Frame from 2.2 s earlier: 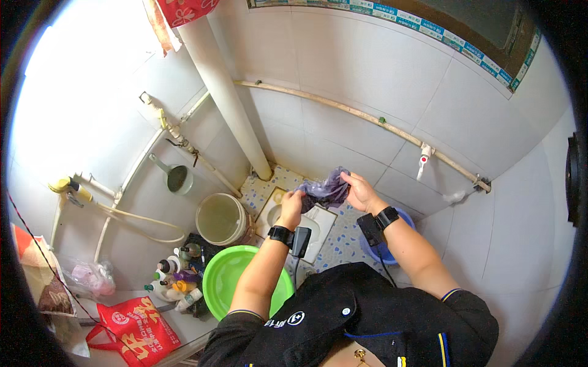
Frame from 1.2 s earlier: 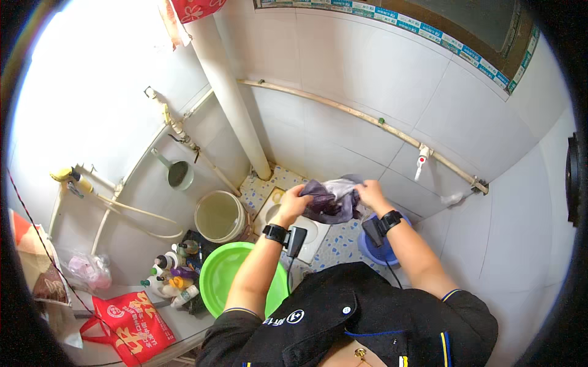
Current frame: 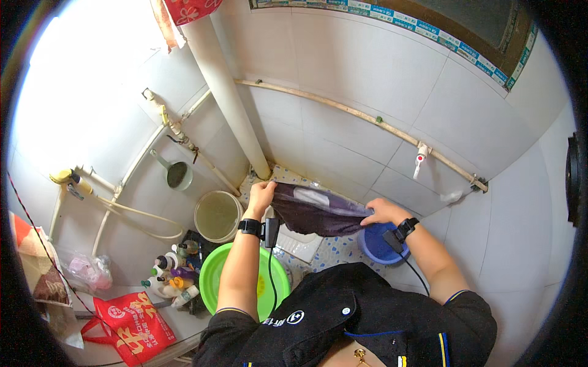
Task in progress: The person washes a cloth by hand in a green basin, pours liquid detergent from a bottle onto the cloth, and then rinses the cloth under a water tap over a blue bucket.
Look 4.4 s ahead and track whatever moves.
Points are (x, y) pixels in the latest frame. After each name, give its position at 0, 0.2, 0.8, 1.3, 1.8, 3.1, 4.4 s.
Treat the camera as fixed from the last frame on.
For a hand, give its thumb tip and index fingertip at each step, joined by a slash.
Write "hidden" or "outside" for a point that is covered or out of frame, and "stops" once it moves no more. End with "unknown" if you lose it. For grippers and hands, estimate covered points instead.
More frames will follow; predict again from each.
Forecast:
purple cloth: (319, 211) (319, 211) (329, 217) (327, 210) (322, 194) (318, 186) (288, 174)
left hand: (272, 184)/(272, 189) (263, 184)/(273, 188) (323, 197)/(332, 200) (314, 181)/(317, 188) (313, 184)/(329, 187) (302, 176)/(319, 178) (313, 189)/(310, 182)
right hand: (364, 219)/(368, 208) (366, 200)/(359, 200) (318, 188)/(325, 191) (323, 204)/(324, 184) (321, 190)/(326, 178) (323, 174)/(315, 169) (279, 177)/(290, 177)

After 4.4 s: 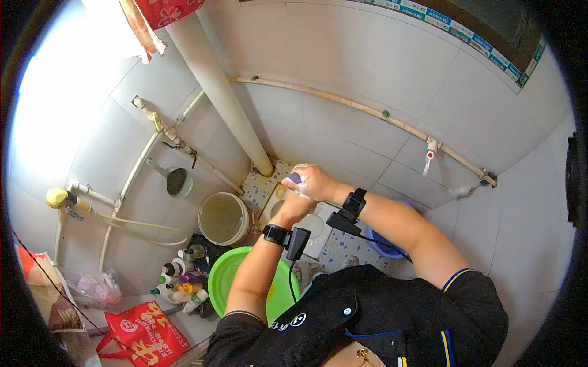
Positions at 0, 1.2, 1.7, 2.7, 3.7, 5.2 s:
purple cloth: (295, 179) (319, 187) (384, 206) (409, 205) (413, 181) (405, 195)
left hand: (322, 194)/(319, 186) (325, 196)/(321, 185) (372, 182)/(388, 193) (411, 196)/(412, 200) (422, 179)/(425, 183) (409, 185)/(414, 190)
right hand: (286, 184)/(297, 182) (322, 165)/(320, 168) (418, 191)/(409, 196) (421, 200)/(423, 197) (428, 171)/(429, 161) (413, 190)/(413, 186)

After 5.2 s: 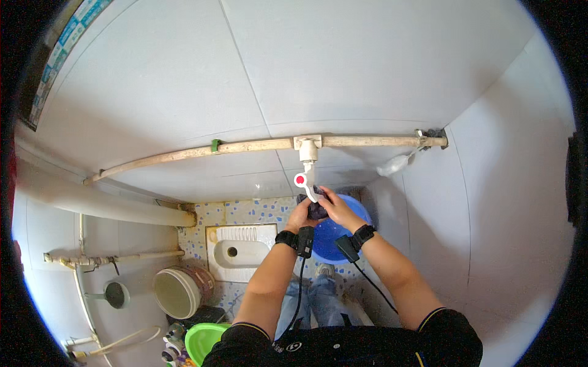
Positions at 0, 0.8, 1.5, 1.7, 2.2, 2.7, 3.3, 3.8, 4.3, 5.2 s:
purple cloth: (315, 209) (317, 207) (303, 205) (313, 207) (325, 206) (326, 211) (321, 194) (317, 204) (321, 204) (324, 201)
blue plastic bucket: (337, 231) (336, 235) (308, 228) (316, 229) (317, 222) stops
left hand: (313, 196)/(324, 196) (316, 209)/(316, 200) (307, 213)/(309, 205) (303, 209)/(306, 205) (317, 203)/(316, 194) (312, 200)/(321, 202) (325, 195)/(323, 196) (305, 213)/(304, 209) (333, 201)/(336, 202) (314, 205)/(314, 204)
right hand: (323, 199)/(323, 190) (355, 256)/(360, 256) (311, 261)/(311, 261) (318, 261)/(319, 257) (332, 203)/(326, 208) (326, 198)/(327, 191) (326, 193)/(326, 188) (328, 198)/(328, 188) (327, 191)/(327, 183) (335, 191)/(334, 185)

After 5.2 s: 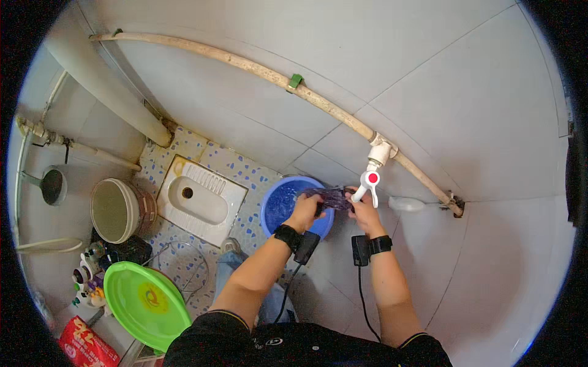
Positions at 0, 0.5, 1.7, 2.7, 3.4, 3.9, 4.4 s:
purple cloth: (333, 199) (339, 200) (328, 198) (324, 188) (328, 204) (335, 201) (326, 198)
left hand: (324, 198)/(323, 197) (339, 196)/(341, 201) (331, 194)/(334, 199) (346, 205)/(340, 199) (317, 187)/(327, 198) (317, 198)/(321, 201) (335, 208)/(328, 200)
right hand: (349, 196)/(349, 190) (340, 190)/(340, 198) (333, 195)/(337, 192) (344, 198)/(340, 193) (333, 199)/(332, 197) (355, 192)/(355, 203) (329, 198)/(331, 193)

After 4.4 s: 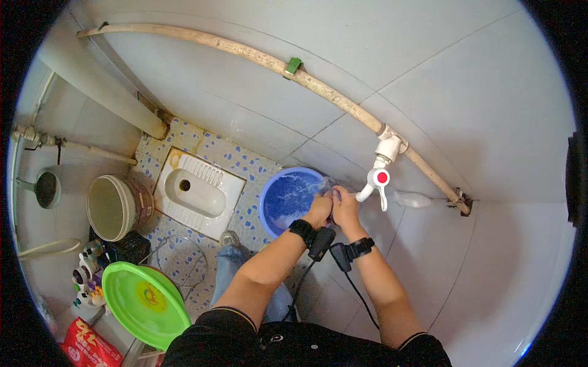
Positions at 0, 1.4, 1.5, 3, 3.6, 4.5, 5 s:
purple cloth: (331, 193) (327, 188) (327, 188) (330, 195) (330, 207) (340, 191) (344, 196)
left hand: (340, 203)/(333, 195) (342, 194)/(338, 197) (341, 193)/(337, 195) (338, 198)/(336, 198) (328, 193)/(319, 192) (335, 190)/(339, 195) (345, 195)/(347, 200)
right hand: (335, 193)/(336, 188) (347, 192)/(351, 186) (347, 191)/(351, 187) (346, 197)/(348, 185) (342, 205)/(342, 196) (342, 192)/(346, 187) (349, 197)/(352, 190)

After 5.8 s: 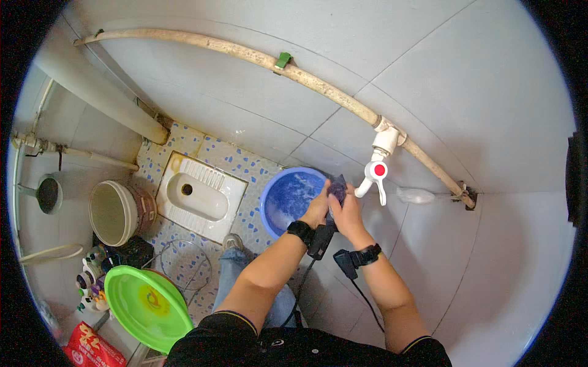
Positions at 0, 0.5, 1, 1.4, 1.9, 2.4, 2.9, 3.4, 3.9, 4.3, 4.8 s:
purple cloth: (336, 193) (348, 198) (336, 195) (344, 188) (334, 194) (331, 193) (338, 188) (324, 192) (339, 190) (340, 191) (340, 177)
left hand: (329, 188)/(330, 188) (346, 194)/(343, 196) (308, 181)/(314, 185) (344, 186)/(346, 195) (329, 187)/(328, 183) (323, 183)/(331, 193) (338, 182)/(333, 188) (295, 190)/(300, 184) (334, 191)/(331, 193) (337, 186)/(338, 187) (332, 172)/(335, 170)
right hand: (332, 195)/(339, 185) (352, 192)/(356, 182) (359, 200)/(364, 182) (349, 191)/(350, 183) (344, 192)/(342, 183) (340, 191)/(342, 180) (341, 188)/(344, 181) (354, 191)/(358, 175) (340, 188)/(344, 179) (345, 186)/(346, 180) (347, 184)/(349, 174)

